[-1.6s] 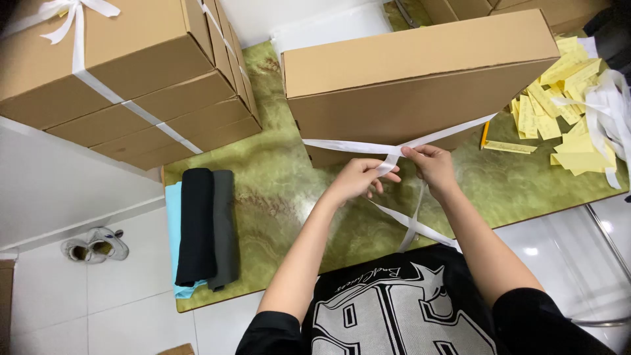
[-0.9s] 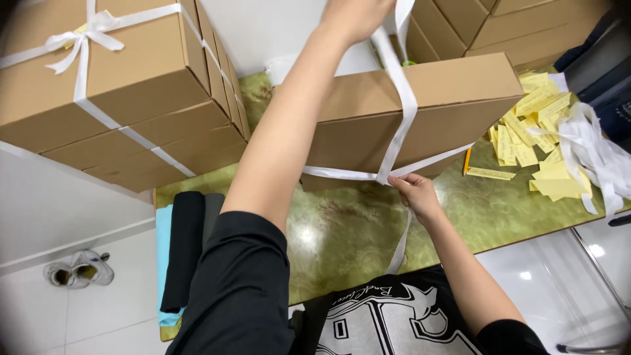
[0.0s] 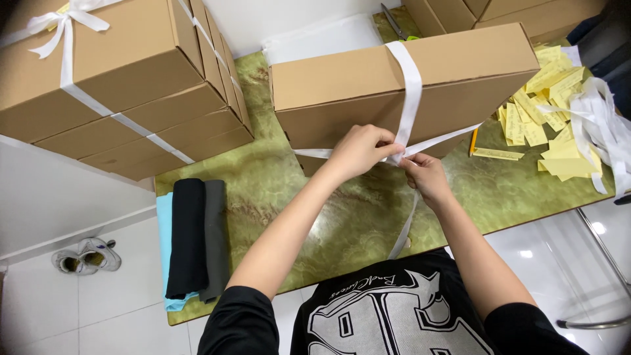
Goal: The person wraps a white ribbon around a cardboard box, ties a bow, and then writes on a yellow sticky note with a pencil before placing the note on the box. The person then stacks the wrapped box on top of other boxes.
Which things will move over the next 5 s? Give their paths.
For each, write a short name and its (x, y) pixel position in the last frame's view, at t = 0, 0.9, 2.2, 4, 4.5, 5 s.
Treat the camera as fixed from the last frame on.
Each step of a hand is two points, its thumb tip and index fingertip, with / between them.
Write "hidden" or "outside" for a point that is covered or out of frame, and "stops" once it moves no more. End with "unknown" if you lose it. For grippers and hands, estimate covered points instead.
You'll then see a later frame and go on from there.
flat brown cardboard box: (399, 97) (399, 97) (407, 110) hidden (384, 179) (372, 161)
long white ribbon: (402, 154) (392, 151) (381, 153) (365, 178) (375, 144) (377, 161)
left hand: (400, 150)/(392, 158) (395, 107)/(389, 116) (406, 126)/(405, 55) unknown
right hand: (397, 158)/(400, 163) (395, 152)/(407, 166) (371, 167)/(364, 174) (484, 111)/(465, 92) (417, 93)/(396, 85) (404, 144)/(393, 142)

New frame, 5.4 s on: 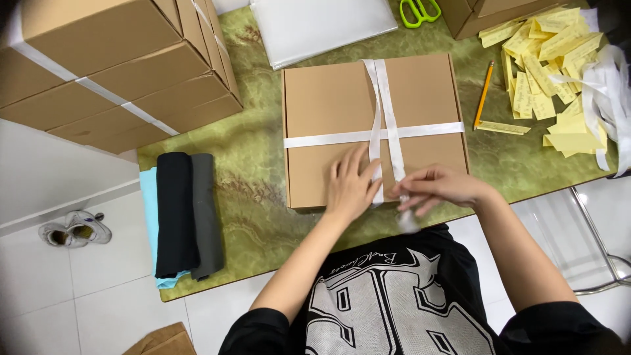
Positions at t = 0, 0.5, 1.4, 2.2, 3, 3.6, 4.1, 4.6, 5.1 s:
flat brown cardboard box: (374, 131) (374, 131) (374, 131) (374, 131) (375, 127) (380, 147) (391, 178) stops
long white ribbon: (381, 135) (377, 135) (376, 133) (379, 138) (378, 136) (383, 151) (393, 178) (382, 179) (382, 177)
left hand: (380, 180)/(378, 162) (378, 164)/(364, 137) (378, 163)/(368, 135) (379, 164)/(372, 138) (377, 162)/(371, 137) (382, 175)/(377, 151) (389, 186)/(378, 165) (381, 144)/(373, 145) (373, 140)/(370, 140)
right hand: (402, 180)/(392, 187) (376, 106)/(375, 74) outside (391, 83)/(384, 60) (378, 71)/(374, 68) (384, 87)/(379, 85) (400, 119)/(393, 118) (413, 147)/(416, 132) (411, 134)/(420, 135)

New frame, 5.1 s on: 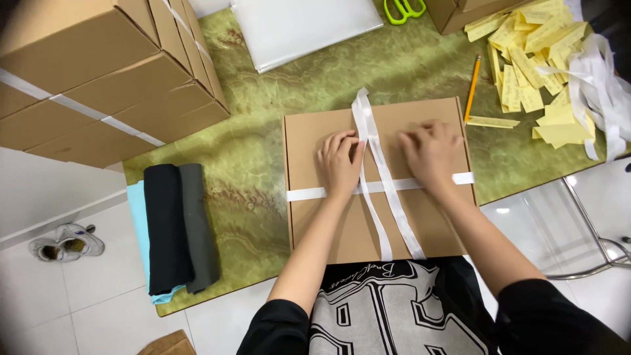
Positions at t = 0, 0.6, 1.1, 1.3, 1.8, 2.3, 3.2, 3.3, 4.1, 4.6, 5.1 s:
flat brown cardboard box: (380, 182) (380, 182) (380, 182) (380, 182) (381, 181) (360, 147) (355, 133) stops
long white ribbon: (374, 181) (374, 182) (379, 185) (378, 183) (377, 184) (362, 148) (355, 135) (356, 133) (352, 131) (349, 129) (349, 126)
left hand: (363, 144)/(359, 144) (365, 143)/(361, 143) (367, 128)/(357, 115) (367, 124)/(356, 98) (365, 128)/(373, 114) (345, 96)/(352, 80) (350, 80)/(340, 58) (358, 87)/(350, 84) (371, 79)/(366, 98) (341, 113)/(339, 105) (364, 152)/(361, 143)
right hand: (401, 137)/(410, 137) (384, 160)/(386, 163) (391, 212)/(399, 220) (405, 214)/(411, 220) (461, 134)/(458, 136) (442, 98)/(440, 101) (367, 151)/(377, 154) (371, 141)/(379, 144) (362, 118)/(364, 116) (357, 100)/(361, 99) (360, 116)/(363, 115)

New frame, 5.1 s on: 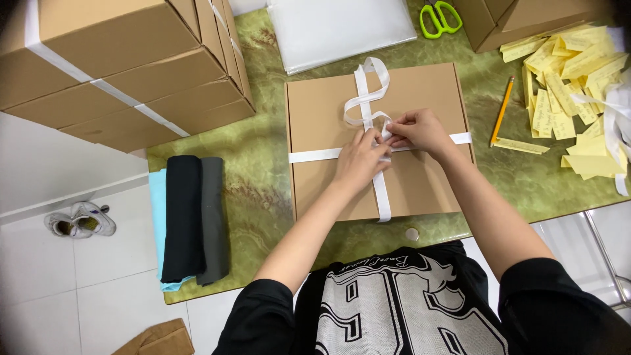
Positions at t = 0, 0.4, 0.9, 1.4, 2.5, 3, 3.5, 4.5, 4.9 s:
long white ribbon: (376, 138) (378, 140) (381, 150) (383, 152) (380, 150) (380, 150) (390, 159) (387, 151) (385, 151)
left hand: (387, 166)/(386, 156) (388, 159)/(387, 157) (383, 178)/(375, 171) (380, 180)/(368, 167) (374, 166)/(363, 159) (372, 141)/(370, 135) (379, 173)/(383, 169) (375, 140)/(371, 125) (375, 136)/(374, 125)
right hand: (387, 129)/(390, 128) (404, 155)/(398, 134) (404, 195)/(402, 192) (417, 214)/(414, 219) (378, 143)/(374, 143) (388, 182)/(383, 179) (383, 138)/(376, 139) (391, 160)/(376, 160) (392, 155)/(386, 146)

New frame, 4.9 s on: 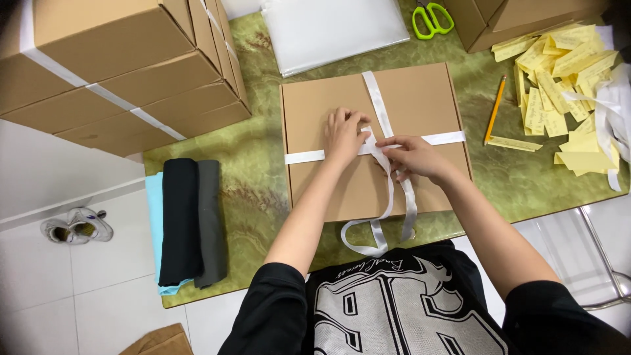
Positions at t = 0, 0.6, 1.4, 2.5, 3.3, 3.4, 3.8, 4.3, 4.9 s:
left hand: (368, 134)/(366, 123) (381, 107)/(358, 88) (380, 91)/(368, 77) (400, 193)/(402, 194) (399, 165)/(382, 155) (396, 165)/(379, 157) (396, 181)/(382, 175) (392, 181)/(385, 169) (389, 171)/(379, 168)
right hand: (384, 151)/(379, 144) (381, 86)/(382, 91) (373, 126)/(376, 125) (383, 119)/(386, 128) (383, 121)/(383, 121) (383, 121)/(383, 121) (372, 133)/(376, 128) (383, 133)/(388, 111) (407, 224)/(407, 189)

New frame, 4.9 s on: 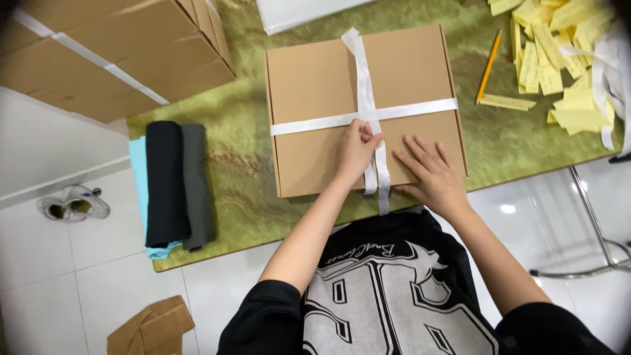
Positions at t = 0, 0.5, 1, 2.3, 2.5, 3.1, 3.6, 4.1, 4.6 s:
flat brown cardboard box: (363, 113) (357, 78) (346, 88) stops
long white ribbon: (368, 115) (359, 83) (356, 87) (353, 94) (355, 92) (349, 96) (349, 107) stops
left hand: (378, 136)/(367, 133) (368, 107)/(361, 108) (370, 113)/(363, 116) (369, 123)/(362, 113) (369, 122)/(364, 119) (346, 123)/(346, 120) (310, 122)/(307, 120) (317, 131)/(310, 128) (332, 121)/(333, 125)
right hand: (395, 188)/(394, 151) (384, 158)/(385, 119) (384, 161)/(386, 122) (350, 67)/(332, 66) (349, 74)/(343, 69) (363, 83)/(364, 78) (366, 113)/(349, 108) (364, 117)/(348, 110) (374, 121)/(374, 110)

